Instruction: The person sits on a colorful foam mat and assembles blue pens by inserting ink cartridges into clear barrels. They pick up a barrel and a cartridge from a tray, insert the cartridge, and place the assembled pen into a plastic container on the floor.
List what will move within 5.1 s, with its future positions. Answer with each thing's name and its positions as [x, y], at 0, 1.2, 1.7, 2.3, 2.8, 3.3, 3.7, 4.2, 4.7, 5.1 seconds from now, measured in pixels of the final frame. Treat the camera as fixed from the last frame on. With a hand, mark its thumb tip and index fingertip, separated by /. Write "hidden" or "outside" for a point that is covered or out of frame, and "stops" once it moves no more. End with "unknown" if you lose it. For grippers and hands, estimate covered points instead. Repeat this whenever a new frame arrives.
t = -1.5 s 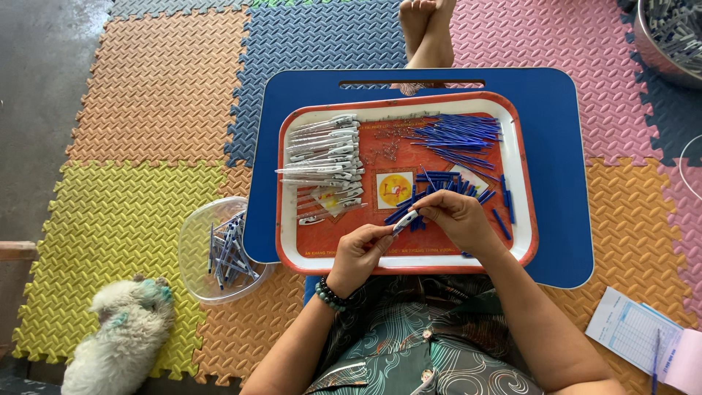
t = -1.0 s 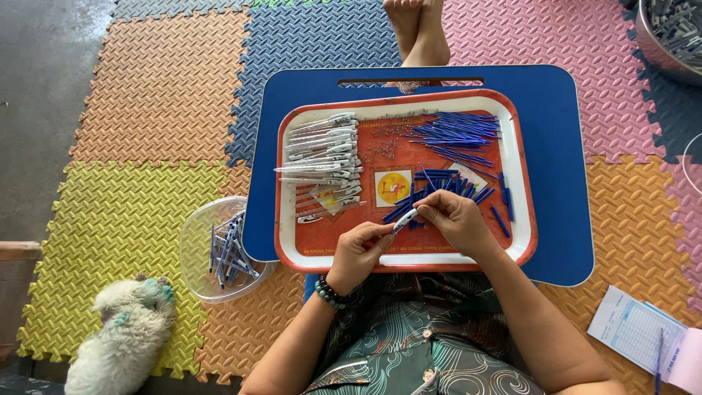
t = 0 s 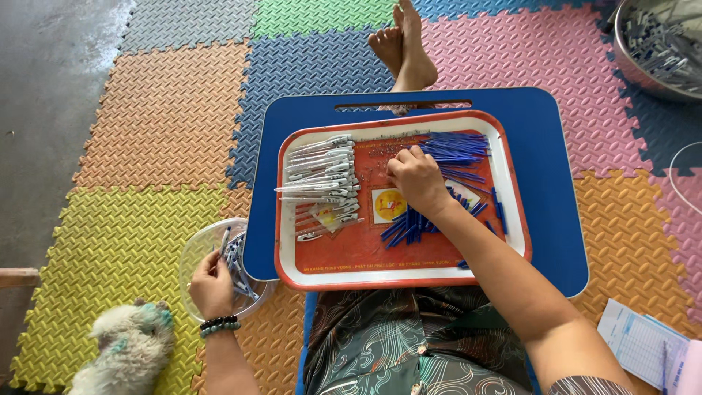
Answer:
clear pen barrel with white clip: hidden [333, 233] [337, 241] [363, 245] [377, 238] [390, 237] [392, 236] [395, 240] [386, 236] [380, 234]
left hand: [223, 260]/[219, 251] [318, 242]/[316, 235] [333, 246]/[324, 234] [371, 248]/[370, 232] [379, 254]/[380, 237] [383, 254]/[385, 238] [385, 257]/[388, 243] [386, 259]/[390, 247] [382, 255]/[384, 241] [382, 248]/[382, 230]
right hand: [389, 176]/[395, 173] [437, 254]/[436, 251] [438, 252]/[439, 247] [439, 252]/[439, 248] [439, 252]/[439, 246] [439, 252]/[439, 249] [427, 230]/[426, 220] [411, 230]/[414, 222] [448, 210]/[445, 206] [447, 221]/[438, 227]

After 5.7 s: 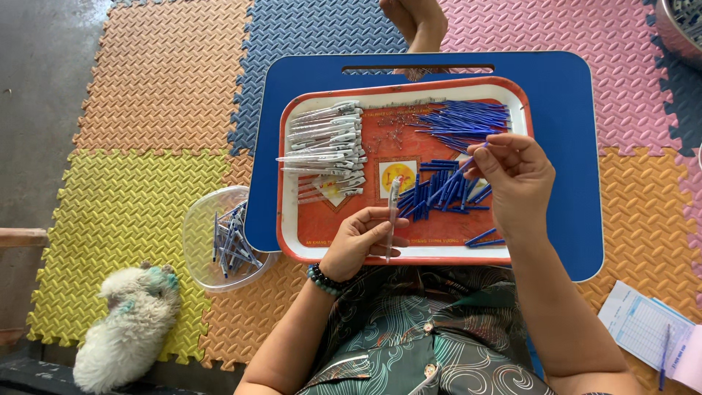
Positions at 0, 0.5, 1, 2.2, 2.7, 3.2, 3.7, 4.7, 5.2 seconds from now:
clear pen barrel with white clip: [392, 215] [404, 225] [405, 224] [406, 220] [409, 221] [411, 219] [412, 217] [404, 213] [204, 217]
thin blue ink cartridge: [460, 172] [444, 172] [420, 191] hidden hidden hidden hidden hidden hidden
short blue pen plunger: hidden hidden hidden [443, 194] [435, 183] [432, 191] [435, 190] [422, 195] hidden
left hand: [390, 225]/[397, 212] [399, 240]/[406, 226] [400, 240]/[406, 226] [400, 239]/[405, 225] [401, 241]/[406, 227] [402, 240]/[405, 227] [402, 237]/[406, 223] [394, 233]/[395, 216] [195, 234]/[195, 223]
right hand: [478, 152]/[490, 142] [467, 145]/[477, 137] [423, 176]/[427, 170] [442, 206]/[443, 184] [432, 190]/[437, 165] [433, 190]/[443, 174] [429, 195]/[437, 182] [431, 191]/[428, 183] [397, 144]/[396, 140]

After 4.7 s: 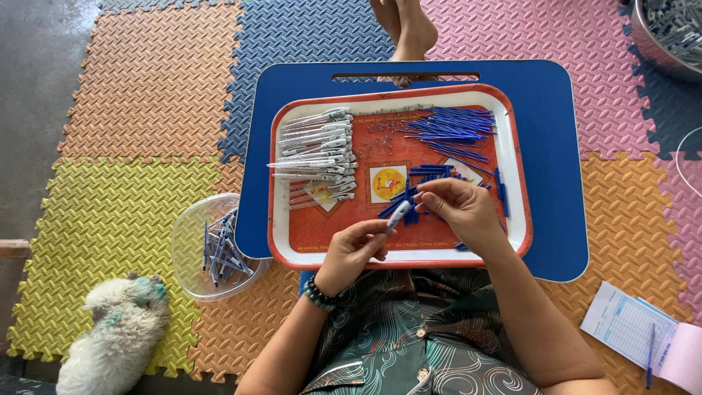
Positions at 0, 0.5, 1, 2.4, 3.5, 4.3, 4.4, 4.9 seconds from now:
clear pen barrel with white clip: [396, 217] [194, 224] hidden hidden hidden hidden hidden hidden
clear pen barrel with white clip: hidden hidden [333, 195] [397, 226] [378, 223] [392, 235] stops
thin blue ink cartridge: hidden hidden hidden hidden [473, 176] [426, 186] [422, 186] [406, 195]
left hand: [386, 237]/[387, 219] [185, 242]/[185, 230] [326, 211]/[338, 201] [385, 232]/[394, 221] [373, 221]/[383, 201] [388, 236]/[400, 219] [388, 237]/[401, 220] [391, 240]/[404, 224]
right hand: [422, 195]/[419, 187] [387, 148]/[386, 144] [404, 165]/[402, 155] [405, 221]/[407, 217] [487, 183]/[497, 178] [442, 164]/[457, 162] [438, 163]/[453, 160] [405, 171]/[413, 163]

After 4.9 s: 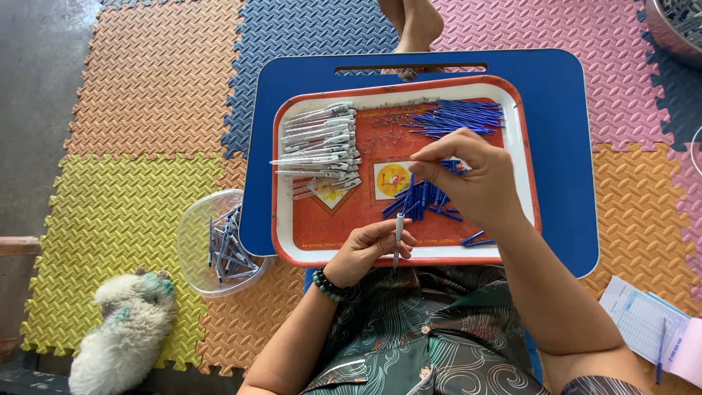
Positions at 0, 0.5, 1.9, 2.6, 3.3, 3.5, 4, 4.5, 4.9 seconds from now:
clear pen barrel with white clip: [398, 235] [390, 229] [411, 226] [412, 224] [411, 222] [411, 222] [367, 213] [209, 225] hidden
left hand: [395, 236]/[408, 220] [387, 228]/[399, 210] [405, 240]/[414, 223] [405, 240]/[412, 223] [404, 239]/[410, 223] [404, 238]/[413, 223] [361, 234]/[367, 217] [214, 237]/[206, 228] [302, 196]/[305, 190]
right hand: [408, 166]/[416, 159] [418, 194]/[418, 189] [441, 200]/[442, 195] [427, 210]/[424, 207] [426, 212]/[425, 208] [445, 187]/[440, 176] [468, 157]/[475, 155] [466, 151]/[471, 151] [400, 143]/[403, 140]

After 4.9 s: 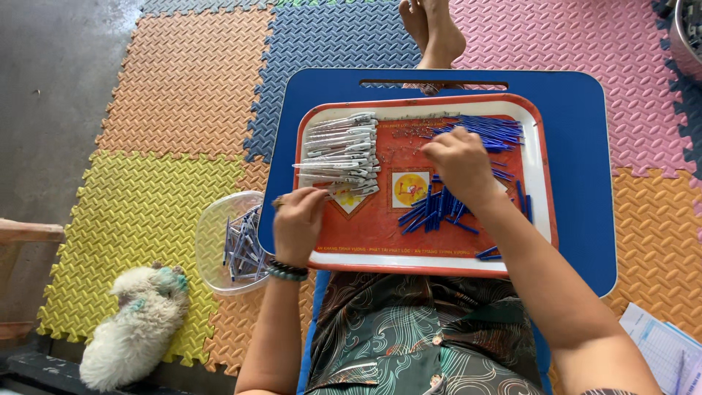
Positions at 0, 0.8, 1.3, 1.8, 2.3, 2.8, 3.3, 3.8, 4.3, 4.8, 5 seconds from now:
clear pen barrel with white clip: hidden [354, 194] [417, 214] [416, 215] [414, 216] [398, 211] [394, 214] [397, 213] stops
thin blue ink cartridge: hidden hidden hidden hidden hidden [488, 169] [488, 170] [497, 165] [503, 167] [506, 169] [507, 171]
left hand: [323, 200]/[327, 195] [345, 201]/[348, 194] [408, 233]/[408, 222] [409, 235]/[409, 225] [403, 235]/[408, 223] [386, 232]/[397, 218] [388, 230]/[399, 224] [392, 232]/[397, 225] stops
right hand: [422, 154]/[426, 152] [429, 165]/[433, 159] [425, 189]/[431, 181] [430, 200]/[431, 194] [470, 184]/[466, 179] [506, 180]/[513, 178] [507, 178]/[512, 177] [513, 174]/[521, 174] [516, 174]/[526, 173] [526, 172]/[534, 174] [527, 171]/[535, 174]

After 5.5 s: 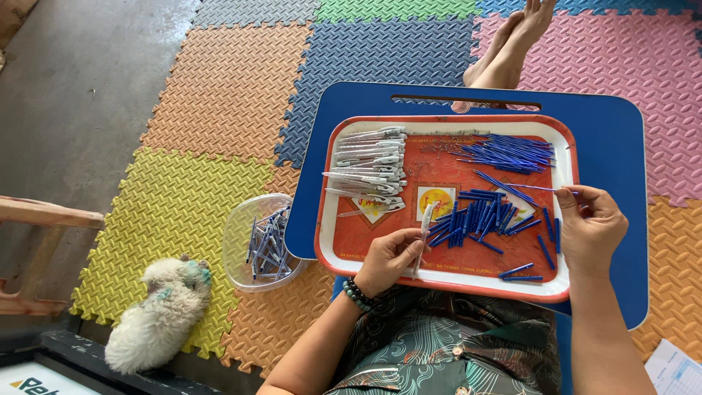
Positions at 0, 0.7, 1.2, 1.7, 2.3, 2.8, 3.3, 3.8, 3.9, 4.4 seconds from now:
clear pen barrel with white clip: [424, 230] [425, 234] [426, 233] [428, 232] [429, 231] [437, 238] [433, 230] stops
thin blue ink cartridge: [537, 188] [512, 175] [462, 185] [442, 210] hidden hidden hidden hidden hidden hidden
short blue pen plunger: hidden hidden hidden hidden hidden [466, 222] [452, 209] [448, 212] hidden hidden
right hand: [560, 186]/[568, 190] [532, 161]/[559, 152] [474, 170]/[490, 158] [451, 197]/[446, 193] [485, 232]/[485, 225] [482, 216]/[476, 212] [458, 202]/[457, 198] [448, 210]/[446, 211] stops

